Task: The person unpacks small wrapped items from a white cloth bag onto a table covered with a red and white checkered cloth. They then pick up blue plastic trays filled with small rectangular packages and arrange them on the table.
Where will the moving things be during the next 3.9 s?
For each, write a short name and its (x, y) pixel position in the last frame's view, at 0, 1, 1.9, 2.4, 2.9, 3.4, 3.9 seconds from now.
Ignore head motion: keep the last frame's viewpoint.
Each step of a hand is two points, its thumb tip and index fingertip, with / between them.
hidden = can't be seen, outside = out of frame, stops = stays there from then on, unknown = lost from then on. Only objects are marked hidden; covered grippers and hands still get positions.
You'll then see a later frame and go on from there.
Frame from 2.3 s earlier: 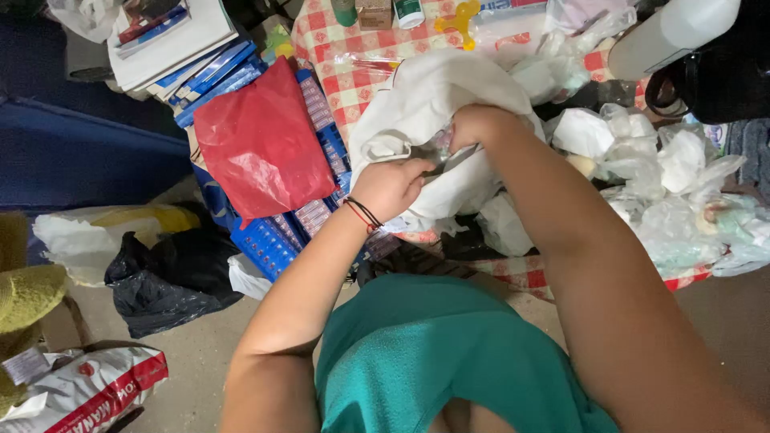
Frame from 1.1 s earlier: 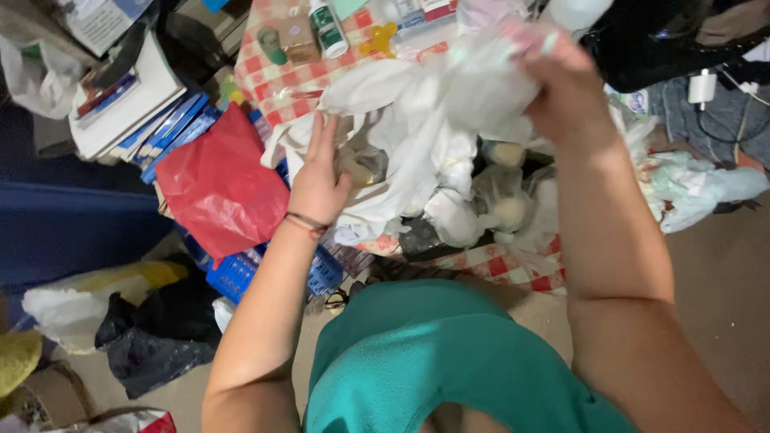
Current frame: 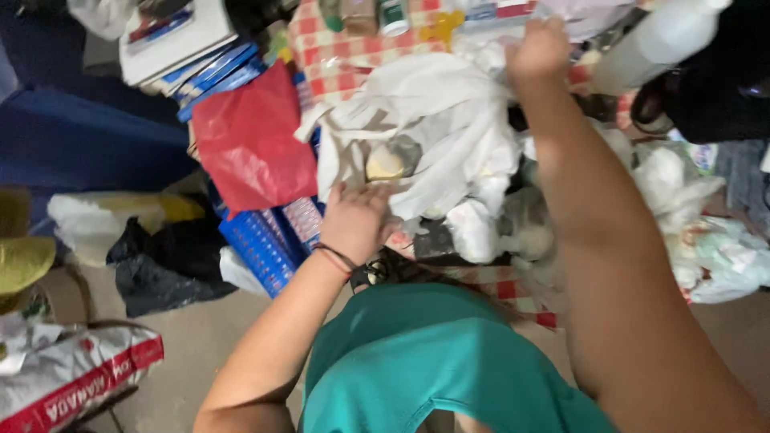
white cloth bag: (415, 132) (397, 138) (397, 144) (397, 144) (397, 144) (397, 144) (394, 151)
knotted plastic bag of small items: (499, 54) (509, 67) stops
plastic-wrapped cup with yellowish top: (391, 159) (382, 166) (453, 232) (485, 269) (580, 223) (598, 184) (588, 185)
left hand: (399, 227)/(391, 187) (363, 187)/(363, 157) (445, 185)/(452, 180) (487, 240)/(481, 230) (498, 286)/(509, 269) (399, 222)/(408, 210) (360, 254)/(359, 223)
right hand: (503, 43)/(532, 28) (394, 189)/(398, 150) (485, 204)/(485, 162) (552, 268)/(503, 240) (571, 218)/(610, 201) (595, 184)/(653, 162) (395, 222)/(390, 193)

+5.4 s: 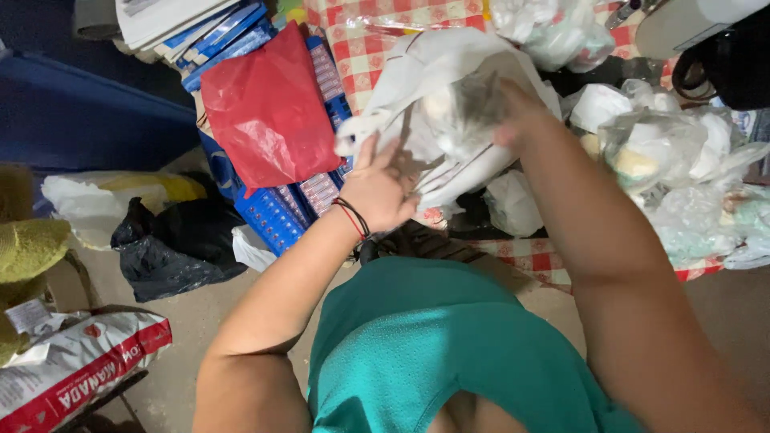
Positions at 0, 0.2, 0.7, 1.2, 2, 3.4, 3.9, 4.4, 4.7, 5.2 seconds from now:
white cloth bag: (439, 114) (449, 107) (454, 134) (454, 134) (441, 124) (314, 119) (397, 40) outside stops
plastic-wrapped cup with white top: (463, 111) (485, 152) (543, 201) (584, 169) (580, 142) stops
small pink rectangular package: hidden hidden hidden hidden hidden hidden (447, 69) (447, 69) (432, 72) (421, 106)
left hand: (417, 199)/(414, 177) (444, 177)/(430, 123) (514, 188)/(503, 166) (544, 236)/(537, 200) (400, 206)/(408, 190) (237, 118)/(267, 81) unknown
right hand: (492, 103)/(489, 100) (492, 112)/(490, 119) (612, 178)/(541, 171) (604, 129)/(599, 122) (455, 150)/(450, 148) (530, 188)/(531, 156) (590, 191)/(619, 160) (586, 193)/(617, 160) (565, 189)/(588, 159) (482, 163)/(494, 121)

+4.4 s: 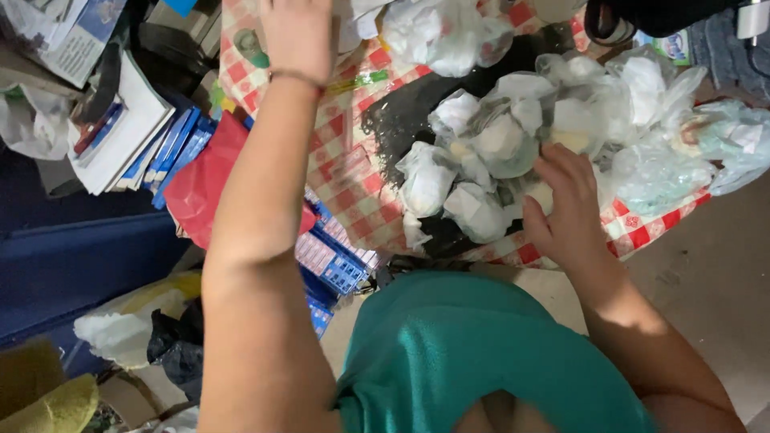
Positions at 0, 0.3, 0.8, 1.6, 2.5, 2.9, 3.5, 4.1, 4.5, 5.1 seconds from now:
small pink rectangular package: (349, 126) (350, 121) (344, 166) (235, 345) (246, 360) (261, 311) (294, 278) (301, 281) (307, 286) hidden
small pink rectangular package: (355, 159) (355, 159) (355, 159) (355, 159) (355, 159) (352, 159) (348, 160) (346, 152) (337, 168) hidden
small pink rectangular package: (359, 170) (359, 170) (359, 170) (359, 170) (359, 170) (359, 170) (359, 170) (359, 170) (341, 178) hidden
left hand: (318, 23)/(327, 9) (357, 136)/(342, 115) (346, 178)/(339, 162) (226, 338)/(239, 327) (251, 361)/(249, 335) (267, 311)/(262, 302) (310, 277)/(292, 273) (294, 273)/(296, 275) (287, 272)/(299, 266) (337, 247)/(323, 240)
right hand: (524, 194)/(537, 159) (503, 197)/(510, 166) (416, 201)/(410, 161) (261, 285)/(252, 286) (265, 308)/(266, 318) (347, 166)/(321, 147) (367, 158)/(370, 155) (358, 157)/(360, 148) (343, 157)/(349, 164) (295, 251)/(275, 216)

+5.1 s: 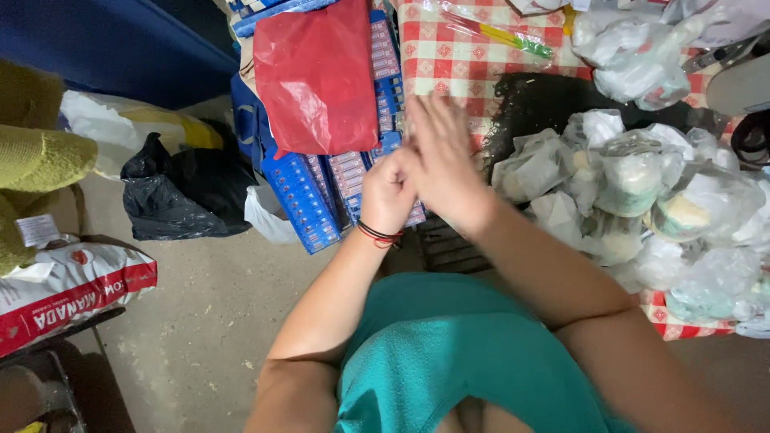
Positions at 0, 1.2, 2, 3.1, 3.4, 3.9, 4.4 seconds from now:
small pink rectangular package: hidden (395, 155) (439, 139) (430, 141) (436, 132) (431, 152) (451, 121)
small pink rectangular package: hidden (428, 124) (445, 83) (456, 95) stops
left hand: (422, 172)/(414, 157) (385, 159)/(387, 150) (431, 156)/(424, 144) (425, 161)/(421, 136) (415, 167)/(413, 151) (415, 172)/(411, 147) (413, 205)/(411, 174)
right hand: (406, 146)/(411, 101) (438, 121)/(436, 109) (454, 86)/(454, 85) (444, 151)/(439, 111) (372, 239)/(382, 148) (446, 160)/(456, 106) (468, 127)/(468, 118)

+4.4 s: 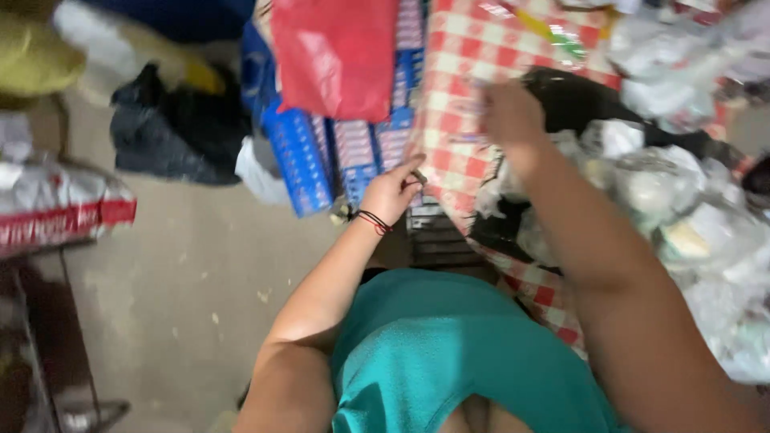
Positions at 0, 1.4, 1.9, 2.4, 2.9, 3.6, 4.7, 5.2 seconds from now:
small pink rectangular package: (472, 108) (505, 106) stops
empty blue plastic tray: (298, 159) (251, 184) (170, 280) outside outside outside hidden hidden
red plastic bag: (334, 54) (334, 54) (334, 54) (334, 54) (334, 54) (334, 54) (349, 62) (343, 50)
left hand: (416, 188)/(420, 156) (271, 214)/(267, 201) (183, 292)/(181, 288) outside outside (91, 266)/(102, 257) (311, 142)/(308, 137) (329, 50)/(340, 31)
right hand: (488, 118)/(489, 109) (283, 211)/(293, 195) (269, 241)/(287, 245) (152, 240)/(145, 235) (114, 236)/(114, 227) (185, 229)/(191, 226) (408, 99)/(420, 91) (418, 99)/(417, 96)

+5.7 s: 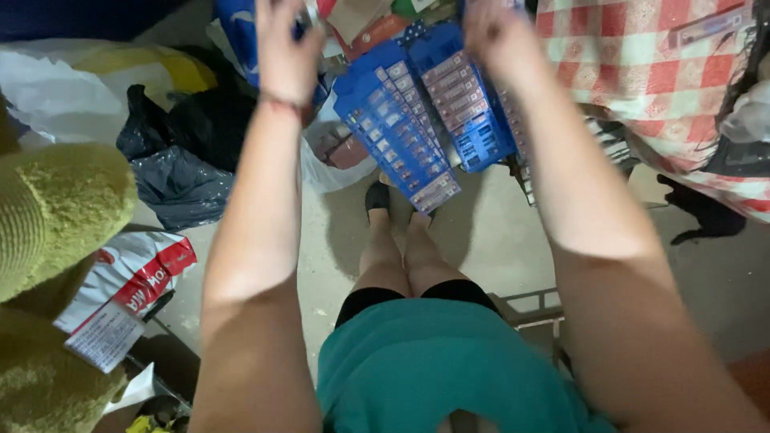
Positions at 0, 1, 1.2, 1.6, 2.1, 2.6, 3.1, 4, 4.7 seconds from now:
blue tray with two packages: (395, 130) (393, 125) (347, 134) (316, 146) (345, 157) (319, 161) hidden hidden hidden
blue tray full of packages: (421, 114) (421, 114) (421, 114) (421, 114) (358, 165) (311, 181) hidden hidden hidden
blue tray full of packages: hidden hidden hidden hidden (402, 119) (402, 116) (322, 159) (320, 163) (333, 150)
blue tray full of packages: (515, 126) (515, 126) (515, 126) (515, 126) (515, 126) (515, 126) (515, 126) (515, 126) (490, 120)
right hand: (472, 35)/(468, 35) (448, 149)/(442, 138) (421, 181)/(449, 129) (409, 204)/(452, 144) (399, 225)/(422, 167) (406, 193)/(448, 138) (356, 239)/(382, 173) (415, 185)/(454, 132) (458, 190)/(539, 136)

